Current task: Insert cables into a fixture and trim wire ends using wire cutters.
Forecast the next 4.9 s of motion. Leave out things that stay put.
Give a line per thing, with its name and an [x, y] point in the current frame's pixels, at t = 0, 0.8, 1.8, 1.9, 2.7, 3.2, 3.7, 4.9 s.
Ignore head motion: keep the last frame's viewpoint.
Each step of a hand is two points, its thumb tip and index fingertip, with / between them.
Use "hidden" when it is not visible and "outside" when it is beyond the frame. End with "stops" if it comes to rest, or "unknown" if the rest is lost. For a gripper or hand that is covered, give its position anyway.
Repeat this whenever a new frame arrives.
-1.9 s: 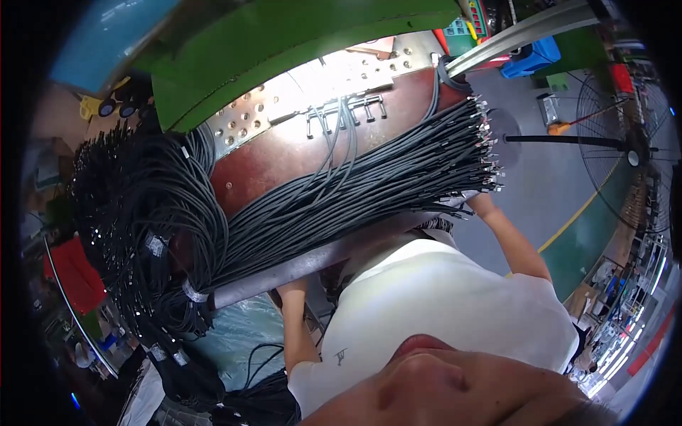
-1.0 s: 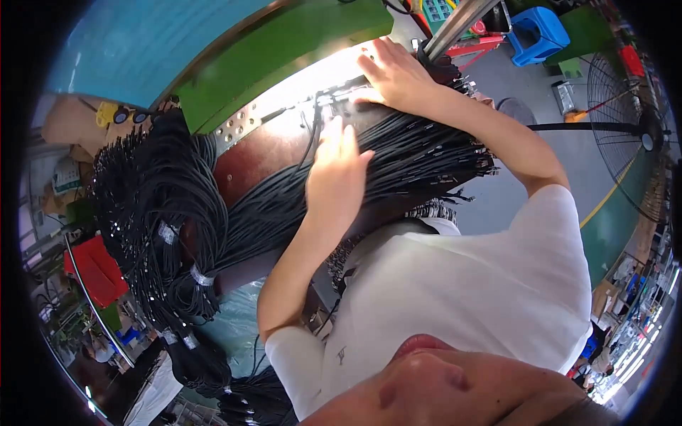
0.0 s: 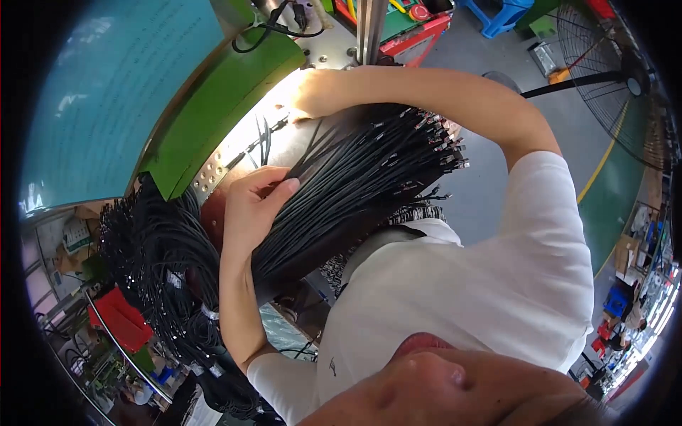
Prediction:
slotted metal fixture bar: [261, 138] [308, 160] [297, 176] [299, 171] [311, 161] [311, 161] [310, 164] [293, 167]
small bunch of black cables: hidden [328, 188] [310, 225] [311, 225] [305, 211] [310, 234] [334, 212] [310, 206]
left hand: [293, 185]/[293, 177] [339, 184]/[357, 178] [295, 223]/[315, 206] [297, 220]/[319, 206] [304, 217]/[319, 228] [302, 244]/[321, 252] [315, 215]/[356, 203] [292, 194]/[302, 212]
right hand: [290, 125]/[280, 110] [343, 140]/[327, 128] [318, 168]/[306, 165] [320, 170]/[309, 167] [327, 190]/[319, 185] [364, 116]/[350, 111] [339, 146]/[331, 145] [305, 105]/[298, 119]

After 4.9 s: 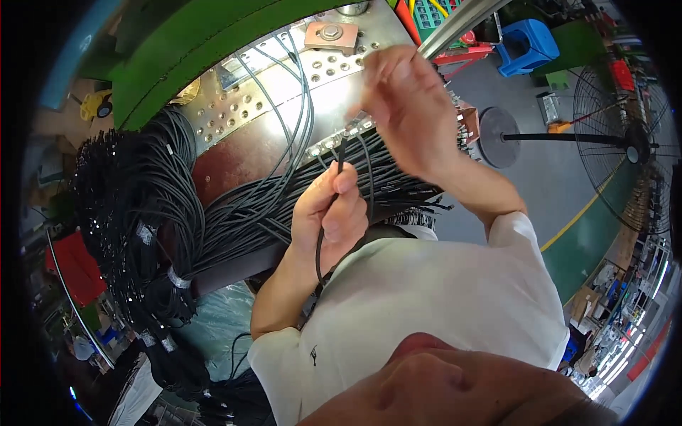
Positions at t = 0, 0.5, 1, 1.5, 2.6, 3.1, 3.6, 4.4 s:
yellow-handled wire cutters: hidden hidden hidden [416, 3] [368, 299] [336, 157] [338, 155] [427, 108]
small bunch of black cables: [343, 181] [342, 180] [346, 171] [337, 172] [343, 175] [339, 194] [338, 192] [329, 194]
left hand: [325, 164]/[335, 184] [323, 172]/[336, 194] [332, 158]/[342, 178] [309, 165]/[340, 154] [312, 155]/[315, 133] [303, 172]/[297, 146] [300, 169]/[298, 143] [273, 159]/[283, 140]
right hand: [391, 75]/[378, 86] [356, 154]/[348, 144] [413, 60]/[394, 82] [428, 20]/[438, 5] [402, 305]/[360, 270] [355, 164]/[325, 132] [359, 165]/[327, 135] [423, 108]/[427, 59]

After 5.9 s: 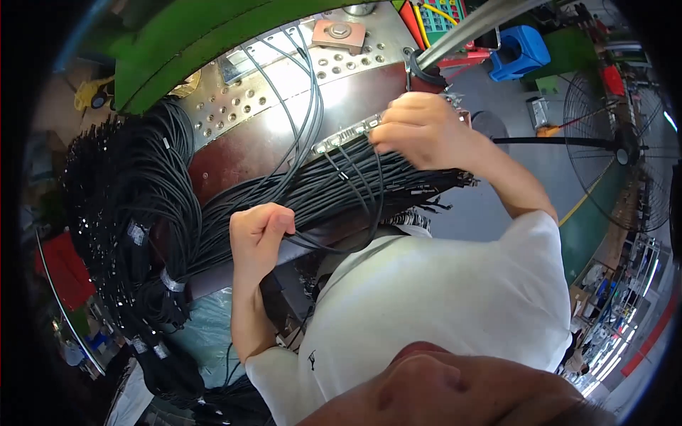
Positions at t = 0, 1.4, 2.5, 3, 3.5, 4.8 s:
slotted metal fixture bar: [357, 132] [349, 135] [337, 145] [299, 41] [276, 52] [273, 63]
slotted metal fixture bar: [266, 53] [262, 55] [284, 81] stops
small bunch of black cables: [346, 218] [369, 210] [370, 213] [299, 109] [314, 114] [320, 115]
small bunch of black cables: [308, 117] [307, 102] hidden hidden hidden hidden
left hand: [288, 209]/[289, 223] [284, 44]/[307, 45] [162, 201]/[182, 196] [265, 52]/[274, 60] [242, 55]/[237, 44] [249, 59]/[232, 50]
right hand: [385, 147]/[385, 140] [316, 36]/[316, 19] [352, 132]/[347, 117] [299, 47]/[287, 33] [307, 35]/[304, 23] [316, 41]/[318, 35]

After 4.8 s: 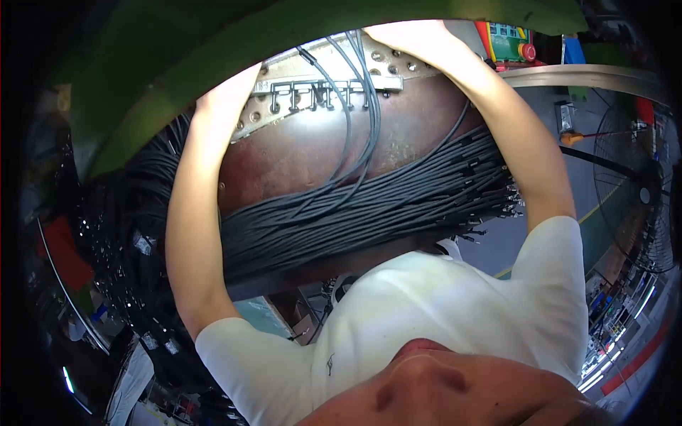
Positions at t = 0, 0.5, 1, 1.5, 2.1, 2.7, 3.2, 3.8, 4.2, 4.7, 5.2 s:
slotted metal fixture bar: [328, 85] [328, 85] [328, 85] [328, 85] [322, 95] [388, 107] [420, 105] [420, 105] [420, 105] [372, 95] [384, 147]
small bunch of black cables: hidden hidden hidden hidden hidden hidden hidden [475, 184] [482, 189] [378, 193] [375, 208]
black plastic molding runner: [318, 97] [318, 97] [318, 97] [318, 97] [318, 97] [410, 95] hidden hidden hidden hidden hidden
left hand: [276, 41]/[254, 28] [263, 154]/[243, 114] [296, 260]/[289, 247] [291, 248]/[287, 239] [455, 226]/[439, 168] [249, 203]/[239, 195] [340, 195]/[303, 201] [511, 169]/[490, 179] [489, 202]/[483, 207] [382, 196]/[405, 197] [381, 211]/[401, 204]
right hand: [365, 26]/[367, 18] [440, 66]/[432, 39] [470, 206]/[467, 190] [469, 192]/[466, 180] [363, 103]/[359, 67] [417, 101]/[429, 76] [508, 193]/[516, 176] [456, 213]/[459, 201] [519, 167]/[487, 148] [405, 108]/[398, 89] [409, 139]/[406, 134]

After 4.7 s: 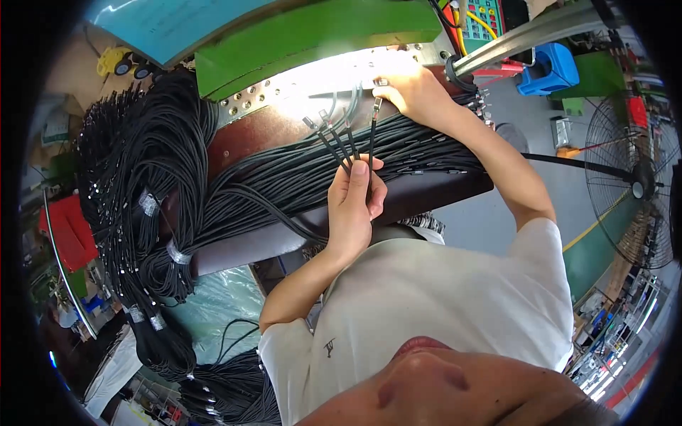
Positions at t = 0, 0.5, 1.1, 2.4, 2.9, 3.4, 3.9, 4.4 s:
yellow-handled wire cutters: hidden hidden hidden hidden hidden hidden [469, 25] [394, 145]
slotted metal fixture bar: [357, 87] [363, 125] [359, 124] [366, 123] [359, 127] [379, 118] stops
small bunch of black cables: [356, 160] [353, 175] [350, 173] [335, 206] [346, 180] [346, 168] [349, 165] [346, 171]
left hand: [358, 162]/[379, 165] [356, 171]/[376, 171] [341, 167]/[371, 176] [335, 213]/[356, 226] [336, 177]/[358, 182] [346, 161]/[363, 162] [352, 158]/[366, 140] [351, 166]/[358, 136]
right hand: [385, 99]/[380, 84] [385, 121]/[381, 114] [368, 132]/[367, 125] [411, 111]/[396, 97] [383, 125]/[372, 116] [512, 82]/[509, 74] [471, 42]/[480, 15] [422, 156]/[395, 130]

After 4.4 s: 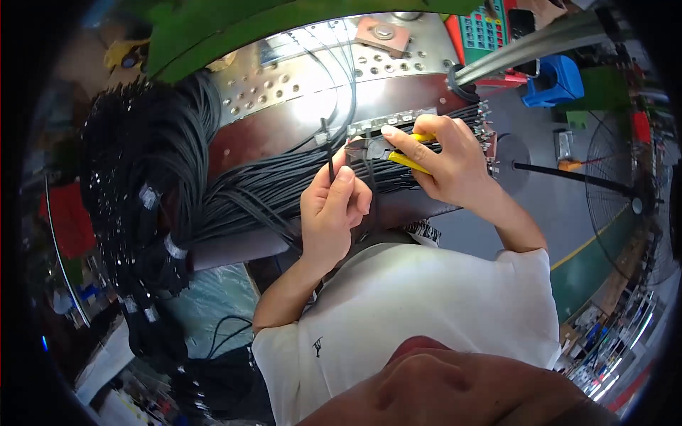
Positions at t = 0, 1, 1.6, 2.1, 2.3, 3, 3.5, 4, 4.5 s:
yellow-handled wire cutters: [390, 151] [376, 161] [376, 170] [414, 138] [550, 77] hidden hidden hidden hidden
small bunch of black cables: [341, 176] [331, 191] [333, 197] [319, 174] [301, 167] [360, 161] [255, 205] [253, 208] [260, 206]
left hand: [346, 171]/[355, 141] [330, 184]/[336, 159] [330, 197]/[328, 162] [318, 164]/[332, 136] [299, 153]/[307, 132] [364, 158]/[386, 148] [244, 185]/[248, 193] [226, 177]/[237, 187] [230, 180]/[242, 189]
right hand: [418, 163]/[391, 137] [409, 168]/[375, 144] [406, 174]/[374, 149] [421, 151]/[402, 110] [534, 76]/[547, 57] [441, 140]/[428, 128] [382, 144]/[372, 119] [374, 176]/[375, 171] [512, 135]/[511, 127]

